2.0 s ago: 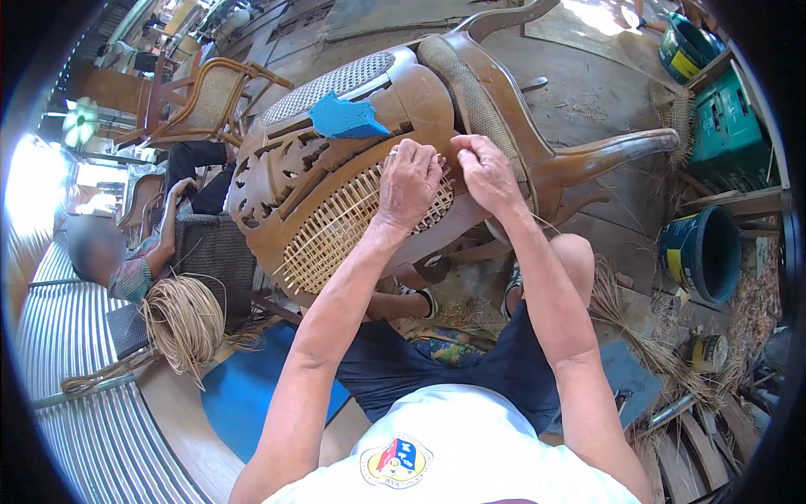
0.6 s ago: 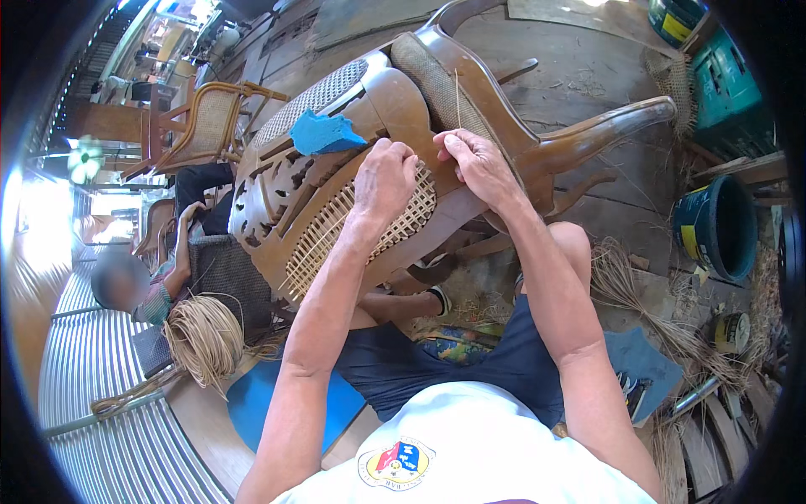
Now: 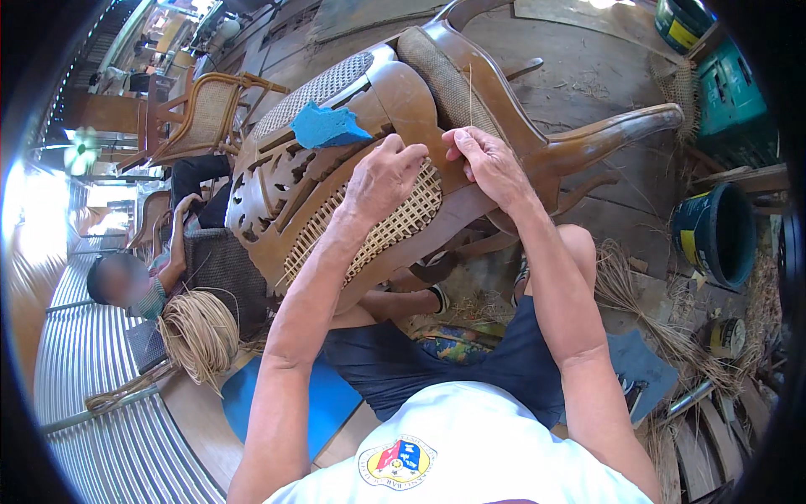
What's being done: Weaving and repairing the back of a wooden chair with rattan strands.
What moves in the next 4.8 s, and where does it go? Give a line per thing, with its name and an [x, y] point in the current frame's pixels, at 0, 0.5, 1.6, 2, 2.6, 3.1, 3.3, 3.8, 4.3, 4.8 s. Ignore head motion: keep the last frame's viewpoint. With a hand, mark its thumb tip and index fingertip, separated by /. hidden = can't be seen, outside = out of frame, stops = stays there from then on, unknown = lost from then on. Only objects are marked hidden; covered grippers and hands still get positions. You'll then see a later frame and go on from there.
long thin rattan strand: [471, 113] hidden [474, 197] [468, 193] [484, 148] [498, 107] [495, 102] [496, 107] [496, 97] [506, 102]
left hand: [419, 162]/[422, 152] [415, 161]/[423, 153] [378, 145]/[375, 139] [379, 156]/[376, 142] [393, 160]/[399, 139] [417, 196]/[410, 182] [418, 171]/[414, 163] [420, 168]/[417, 161] [449, 262]/[432, 233] [423, 254]/[393, 227]
right hand: [459, 134]/[446, 140] [456, 134]/[444, 141] [426, 120]/[420, 136] [429, 113]/[420, 136] [470, 115]/[470, 106] [504, 117]/[503, 119] [502, 114]/[501, 116] [501, 115]/[501, 117] [506, 111]/[501, 111] [511, 116]/[512, 111]

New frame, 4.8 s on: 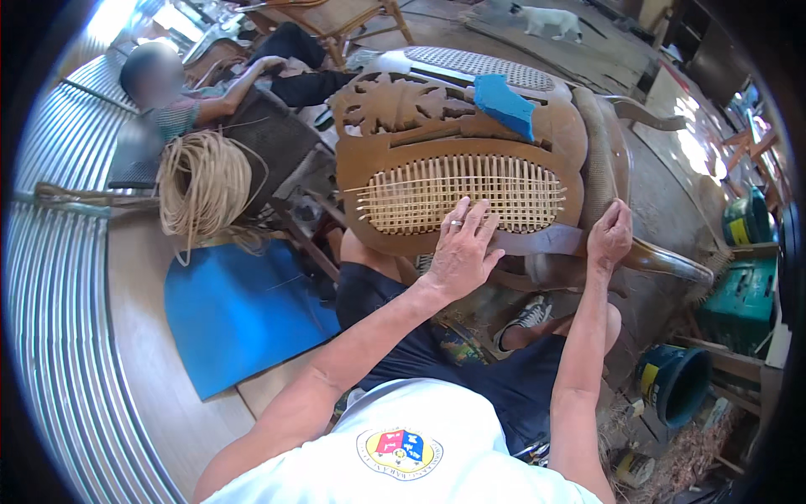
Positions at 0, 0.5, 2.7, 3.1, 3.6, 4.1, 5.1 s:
left hand: [496, 251]/[490, 214] [550, 223]/[547, 182] [316, 214]/[312, 217] [309, 219]/[308, 222] [304, 218]/[306, 220] [307, 222]/[308, 221] [322, 211]/[319, 216]

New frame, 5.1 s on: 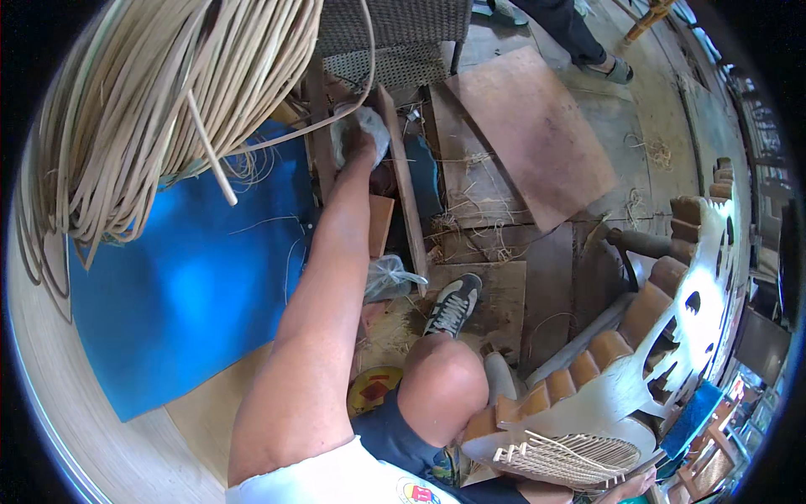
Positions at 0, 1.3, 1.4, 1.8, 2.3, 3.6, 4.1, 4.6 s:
long thin rattan strand: hidden hidden hidden hidden hidden [516, 481] [446, 446] [517, 475]
handful of small wooden pegs: hidden hidden [353, 132] [360, 144] [353, 247] [365, 437] [375, 452] [352, 340]
left hand: [374, 117]/[364, 116] [318, 112]/[325, 112] [337, 117]/[345, 119] [339, 131]/[355, 116] [327, 221]/[375, 187] [342, 418]/[402, 407] [352, 438]/[412, 426] [341, 310]/[366, 317]
right hand: [663, 454]/[662, 451] [645, 428]/[644, 425] [649, 433]/[647, 430] [654, 433]/[652, 429] [657, 469]/[659, 462] [484, 488]/[477, 476] [415, 462]/[419, 451] [502, 485]/[504, 480]

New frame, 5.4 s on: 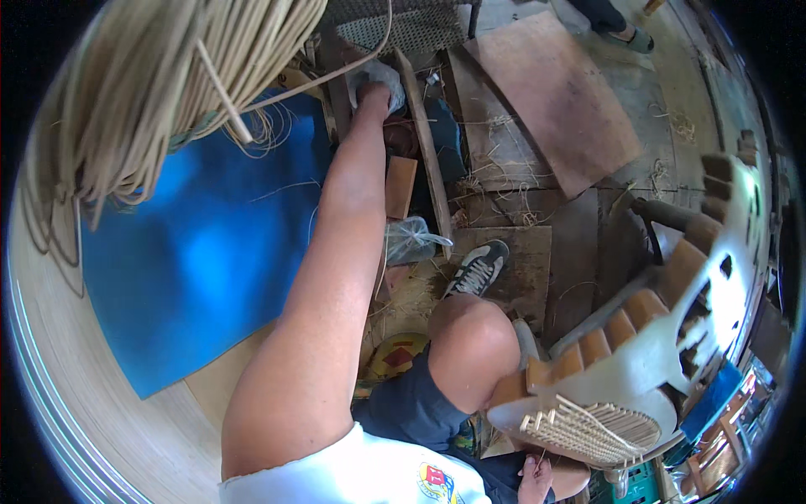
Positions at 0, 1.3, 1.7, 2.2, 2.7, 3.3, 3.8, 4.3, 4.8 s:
left hand: [376, 85]/[378, 73] [387, 98]/[382, 104] [390, 101]/[382, 100] [387, 103]/[383, 100] [386, 86]/[389, 88] [356, 85]/[379, 93] [379, 93]/[389, 89] [375, 77]/[385, 78] [383, 74]/[383, 70]
right hand: [530, 459]/[533, 455] [520, 468]/[522, 464] [518, 464]/[521, 453] [518, 454]/[521, 446] [516, 444]/[518, 434] [525, 434]/[525, 430] [524, 434]/[523, 432] [524, 435]/[523, 434] [519, 444]/[524, 433]

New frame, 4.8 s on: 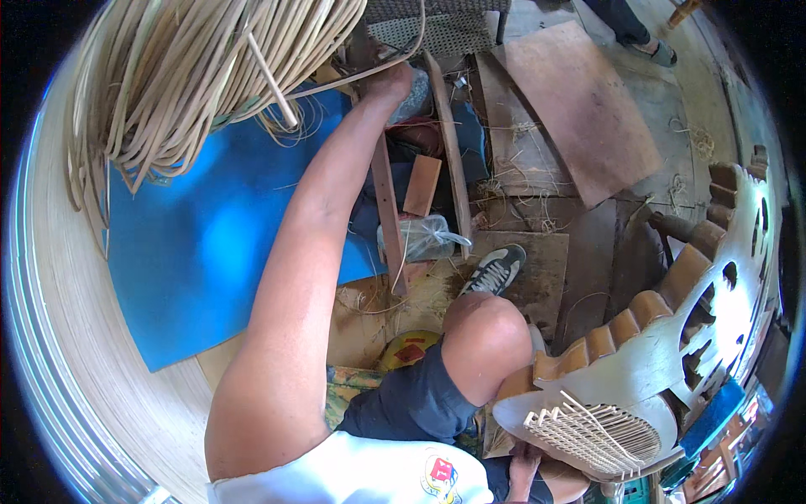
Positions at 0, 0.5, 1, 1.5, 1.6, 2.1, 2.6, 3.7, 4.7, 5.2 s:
long thin rattan strand: hidden hidden hidden [550, 503] outside [567, 457] [545, 484] [550, 462] stops
left hand: [392, 65]/[392, 61] [413, 74]/[410, 69] [417, 81]/[405, 64] [374, 103]/[374, 94] [363, 116]/[365, 108] [417, 286]/[431, 258] [633, 458]/[631, 454] [656, 428]/[661, 423] [648, 443]/[654, 442] [644, 441]/[650, 442]
right hand: [517, 443]/[522, 432] [523, 441]/[520, 441] [521, 441]/[520, 438] outside outside [553, 481]/[556, 470] [498, 435]/[506, 420] [506, 427]/[516, 416] stops

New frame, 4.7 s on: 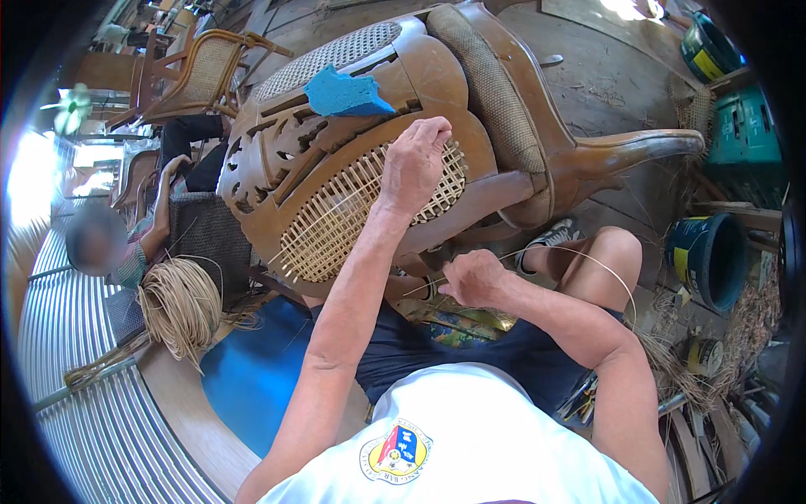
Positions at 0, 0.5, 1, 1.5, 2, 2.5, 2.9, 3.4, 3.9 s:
long thin rattan strand: [569, 251] [574, 256] [610, 268] [546, 244] [570, 248] [633, 288] [478, 115] [346, 189] [365, 188]
left hand: [447, 135]/[445, 126] [449, 140]/[450, 131] [445, 144]/[448, 132] [462, 150]/[460, 143] [451, 147]/[453, 128] [314, 234]/[300, 219] [349, 211]/[337, 198] [269, 238]/[264, 234] [290, 251]/[287, 245]
right hand: [440, 292]/[456, 277] [444, 293]/[458, 279] [449, 289]/[462, 275] [457, 285]/[475, 270] [444, 289]/[458, 279] [645, 223]/[643, 217] [496, 119]/[494, 110] [459, 132]/[462, 126] [461, 116]/[460, 108]

